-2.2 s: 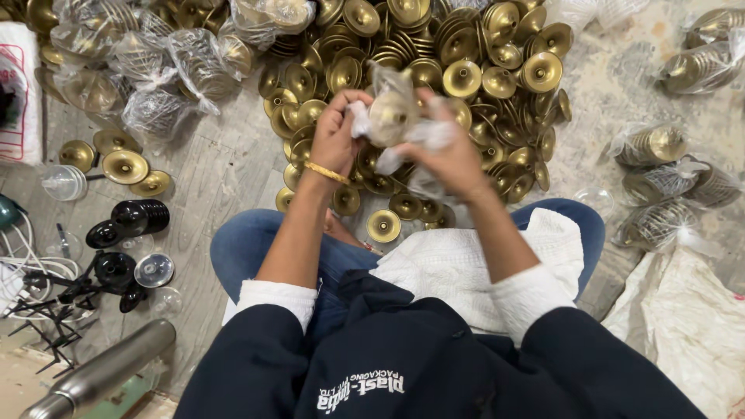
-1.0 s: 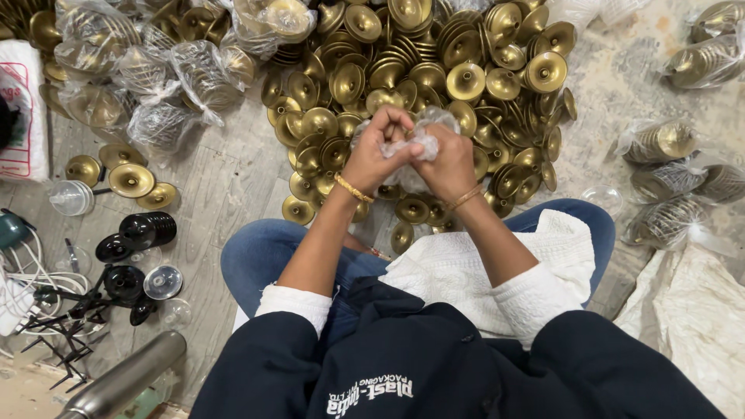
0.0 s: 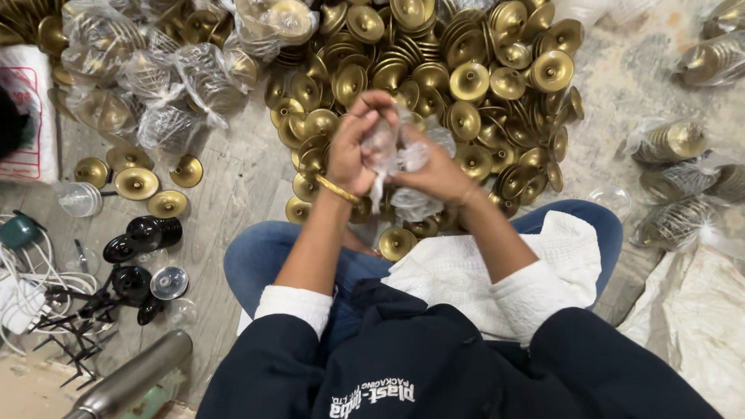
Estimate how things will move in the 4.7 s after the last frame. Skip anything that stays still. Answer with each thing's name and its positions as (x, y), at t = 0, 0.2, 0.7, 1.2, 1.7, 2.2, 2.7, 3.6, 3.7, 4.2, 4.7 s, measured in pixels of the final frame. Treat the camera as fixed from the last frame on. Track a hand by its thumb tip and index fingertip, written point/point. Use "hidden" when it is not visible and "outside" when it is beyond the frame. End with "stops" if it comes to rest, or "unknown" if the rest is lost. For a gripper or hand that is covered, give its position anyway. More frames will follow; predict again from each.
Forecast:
crumpled clear plastic wad: (413, 163) (424, 159) (408, 190) (436, 180) (478, 149) (439, 130) (444, 128) (487, 113) (484, 119) (483, 121) (499, 117)
clear bag of gold discs: hidden hidden hidden outside outside (412, 88) (414, 95) (426, 121) (431, 121) (428, 141) (443, 130)
pile of loose gold discs: (425, 93) (425, 93) (425, 93) (419, 115) (423, 94) stops
left hand: (369, 115)/(380, 103) (411, 136)/(424, 114) (410, 194)/(418, 177) (411, 213)/(407, 213) (478, 18)/outside (387, 92)/(386, 81) (419, 111)/(392, 57) (433, 119)/(430, 86) (416, 108)/(420, 74) (413, 115)/(425, 98) (440, 133)/(424, 92)
right hand: (392, 176)/(395, 126) (426, 140)/(420, 121) (402, 206)/(416, 161) (436, 185)/(439, 168) (472, 131)/(467, 137) (439, 108)/(444, 81) (425, 126)/(434, 85) (480, 103)/(483, 92) (472, 104)/(462, 92) (455, 121)/(458, 115) (477, 110)/(480, 105)

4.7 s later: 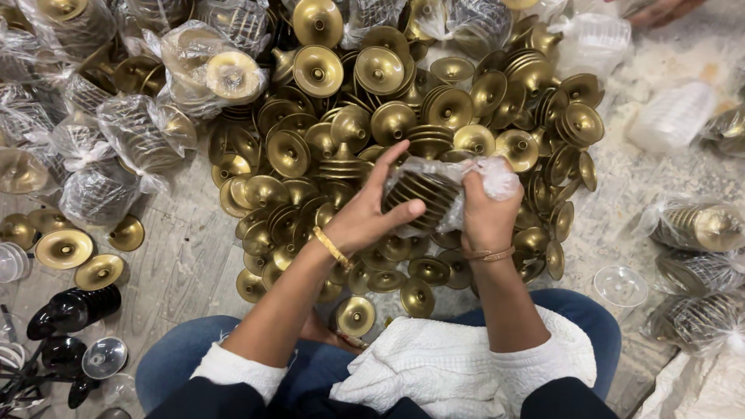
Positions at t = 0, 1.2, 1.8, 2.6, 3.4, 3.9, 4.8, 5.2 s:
crumpled clear plastic wad: (491, 179) (449, 196) (431, 209) (399, 235) (461, 256) (463, 205) (467, 114) (577, 143)
clear bag of gold discs: (424, 196) (412, 177) hidden hidden hidden hidden hidden hidden
clear bag of gold discs: (215, 70) (215, 70) (215, 70) (337, 225) (382, 280) (404, 299) hidden hidden
pile of loose gold discs: (402, 157) (402, 157) (402, 157) (402, 157) (402, 157) (402, 157) (420, 52) (436, 42)
left hand: (416, 207)/(403, 148) (409, 184)/(398, 165) (367, 172)/(385, 153) (361, 230)/(346, 206) (376, 242)/(392, 199) (380, 265)/(401, 248) (401, 134)/(383, 75) outside
right hand: (466, 168)/(470, 163) (426, 180)/(444, 167) (428, 195)/(421, 190) (376, 229)/(384, 214) (445, 228)/(444, 222) (445, 203)/(442, 199) (492, 87)/(525, 59) (574, 136)/(591, 130)

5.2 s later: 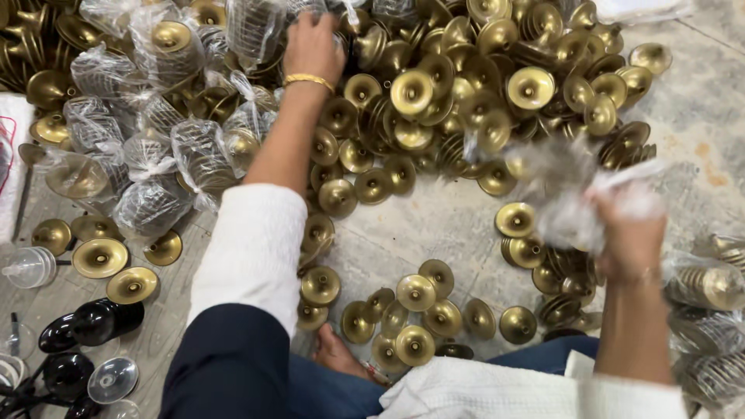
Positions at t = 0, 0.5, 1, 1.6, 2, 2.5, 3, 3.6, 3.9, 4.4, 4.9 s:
crumpled clear plastic wad: (594, 200) (542, 260) (537, 261) (550, 270) (555, 254) (558, 258) (554, 258) (551, 259) (554, 259) (549, 261) (545, 273)
clear bag of gold discs: (309, 17) (356, 129) (429, 284) stops
glossy black disc: hidden hidden hidden (373, 171) (222, 230) (118, 269) (109, 269) (117, 273) (111, 277) (116, 277) hidden
stack of black discs: (108, 319) (108, 319) (108, 319) (108, 319) (108, 319) (108, 319) (109, 306) (123, 302) (122, 303) (126, 303) (95, 353)
left hand: (339, 43)/(337, 17) (356, 101)/(360, 84) (365, 48)/(351, 29) (351, 164)/(363, 130) (208, 253)/(188, 196) (134, 266)/(86, 251) (126, 265)/(99, 263) (134, 273)/(108, 253) (134, 274)/(104, 255) (135, 276)/(107, 253) (138, 243)/(84, 212)
right hand: (591, 194)/(606, 190) (534, 252)/(545, 248) (532, 260)/(538, 248) (557, 248)/(560, 246) (557, 231)/(571, 227) (557, 235)/(566, 224) (548, 233)/(554, 228) (546, 238)/(553, 230) (549, 236)/(553, 233) (547, 237)/(554, 231) (537, 255)/(558, 240)

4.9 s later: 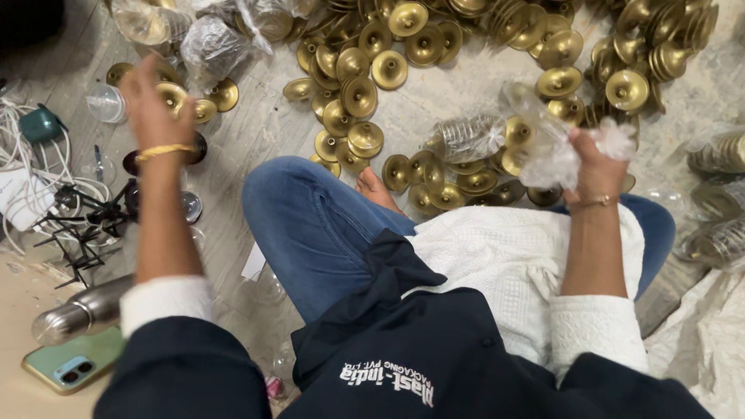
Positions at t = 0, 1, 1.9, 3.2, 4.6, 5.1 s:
crumpled clear plastic wad: (576, 151) (471, 190) (465, 173) (489, 151) (516, 169) (509, 170)
clear bag of gold discs: (469, 137) (469, 137) (469, 137) (454, 134) (477, 145) (472, 154)
left hand: (199, 95)/(155, 53) (455, 177)/(434, 169) (452, 178)/(457, 174) (456, 163)/(434, 134) (443, 147)/(444, 141) (443, 152)/(445, 137)
right hand: (572, 130)/(595, 118) (455, 184)/(458, 179) (461, 180)/(468, 152) (471, 151)/(487, 145) (500, 161)/(498, 152) (497, 156)/(501, 148)

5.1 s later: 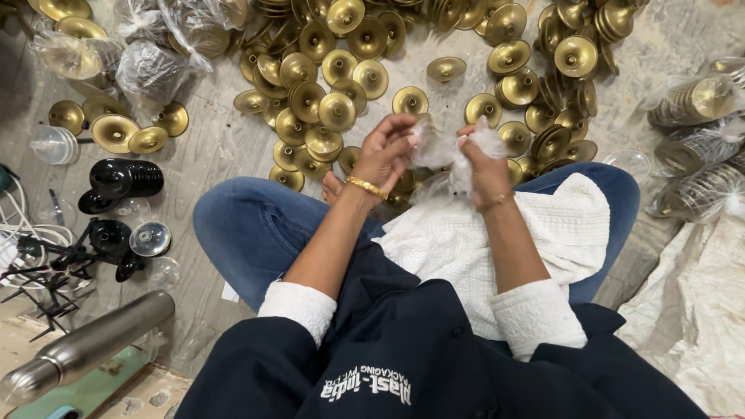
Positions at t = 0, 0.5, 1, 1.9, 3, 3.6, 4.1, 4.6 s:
crumpled clear plastic wad: (475, 151) (502, 162) (489, 168) (460, 122) (487, 134) (448, 161) (439, 160) (635, 366)
clear bag of gold discs: hidden (216, 7) (270, 5) (409, 119) (427, 143) (408, 125) hidden hidden
gold disc: hidden hidden hidden hidden hidden (543, 235) (543, 235) (531, 225)
left hand: (407, 142)/(407, 127) (351, 95)/(364, 64) (283, 14)/outside (418, 135)/(391, 102) (395, 124)/(411, 111) (387, 131)/(385, 114) (409, 168)/(421, 130) (525, 274)/(556, 260)
right hand: (462, 139)/(464, 131) (494, 145)/(493, 142) (503, 133)/(486, 137) (446, 118)/(457, 116) (487, 111)/(475, 103) (456, 127)/(440, 123) (426, 156)/(441, 149) (640, 352)/(637, 344)

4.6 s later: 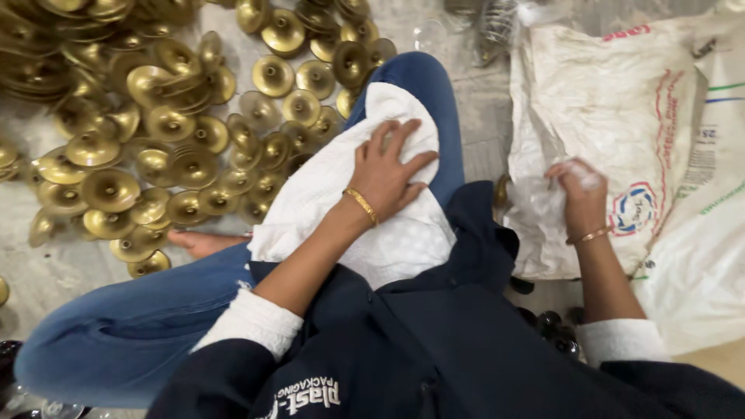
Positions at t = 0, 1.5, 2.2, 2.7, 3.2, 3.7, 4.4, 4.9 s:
crumpled clear plastic wad: (556, 192) hidden (293, 116) (305, 77) (227, 128) (244, 88) (277, 41) (370, 64)
clear bag of gold discs: hidden outside outside (13, 57) (162, 127) (193, 107) (200, 114) hidden
pile of loose gold discs: (163, 105) (163, 105) (143, 18) (160, 5) stops
left hand: (415, 187)/(428, 158) (307, 218)/(307, 216) (94, 123)/(45, 150) (60, 83)/outside (186, 144)/(143, 125) (217, 130)/(184, 111) (143, 114)/(140, 98) outside
right hand: (553, 179)/(548, 174) (380, 109)/(392, 83) (289, 129)/(285, 111) (287, 89)/(288, 80) (211, 151)/(203, 107) (239, 96)/(238, 76) (244, 33)/(235, 17) (370, 26)/(364, 32)

